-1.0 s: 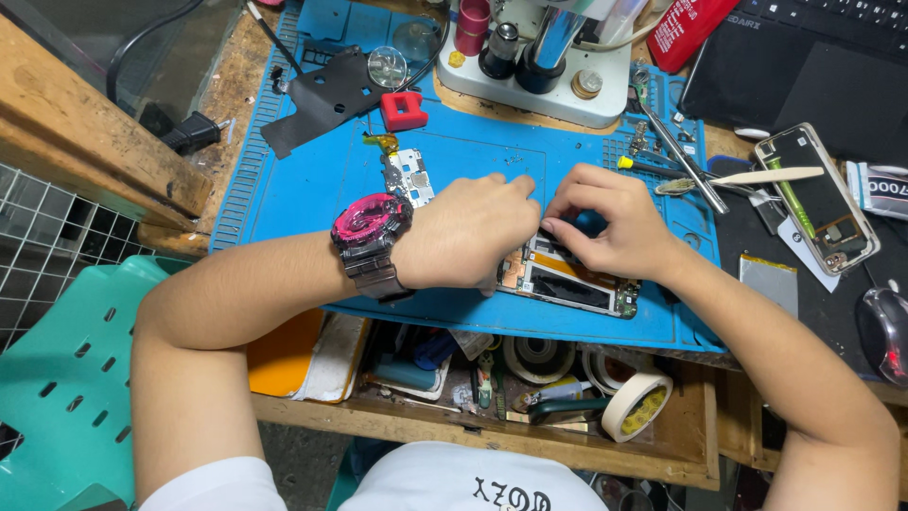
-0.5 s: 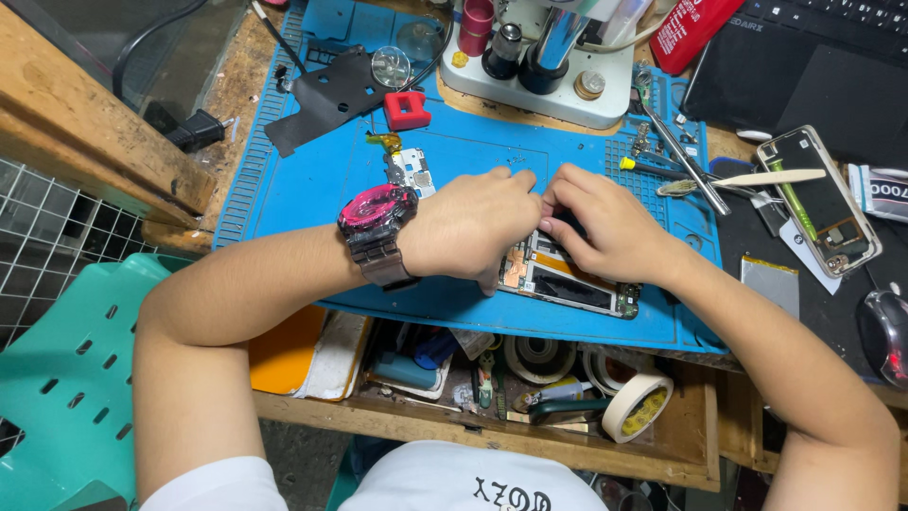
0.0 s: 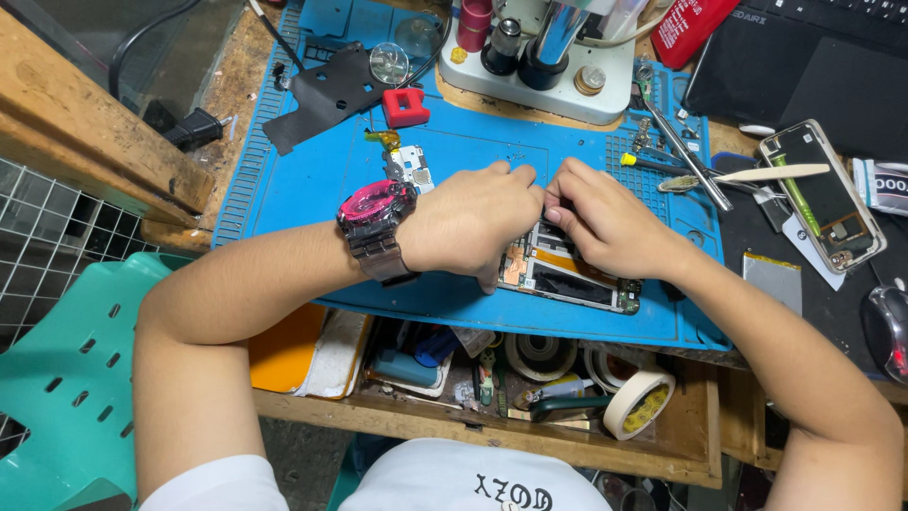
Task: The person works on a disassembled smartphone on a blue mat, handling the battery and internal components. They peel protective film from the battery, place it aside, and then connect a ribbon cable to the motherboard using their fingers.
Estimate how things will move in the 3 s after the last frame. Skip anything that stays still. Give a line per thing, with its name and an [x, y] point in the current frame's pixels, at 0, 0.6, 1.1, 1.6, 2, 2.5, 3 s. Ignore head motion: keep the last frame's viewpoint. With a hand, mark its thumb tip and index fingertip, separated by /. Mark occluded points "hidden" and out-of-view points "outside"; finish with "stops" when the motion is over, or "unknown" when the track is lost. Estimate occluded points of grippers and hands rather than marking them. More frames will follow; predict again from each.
left hand: [480, 287]/[525, 215] [481, 288]/[509, 233] [485, 285]/[508, 239] [484, 293]/[522, 216] [494, 278]/[512, 228] [503, 228]/[507, 212] [504, 225]/[508, 211]
right hand: [550, 217]/[556, 210] [560, 211]/[562, 205] [555, 215]/[553, 203] [554, 213]/[553, 208] [552, 217]/[552, 210] [547, 227]/[537, 217] [543, 229]/[540, 218]

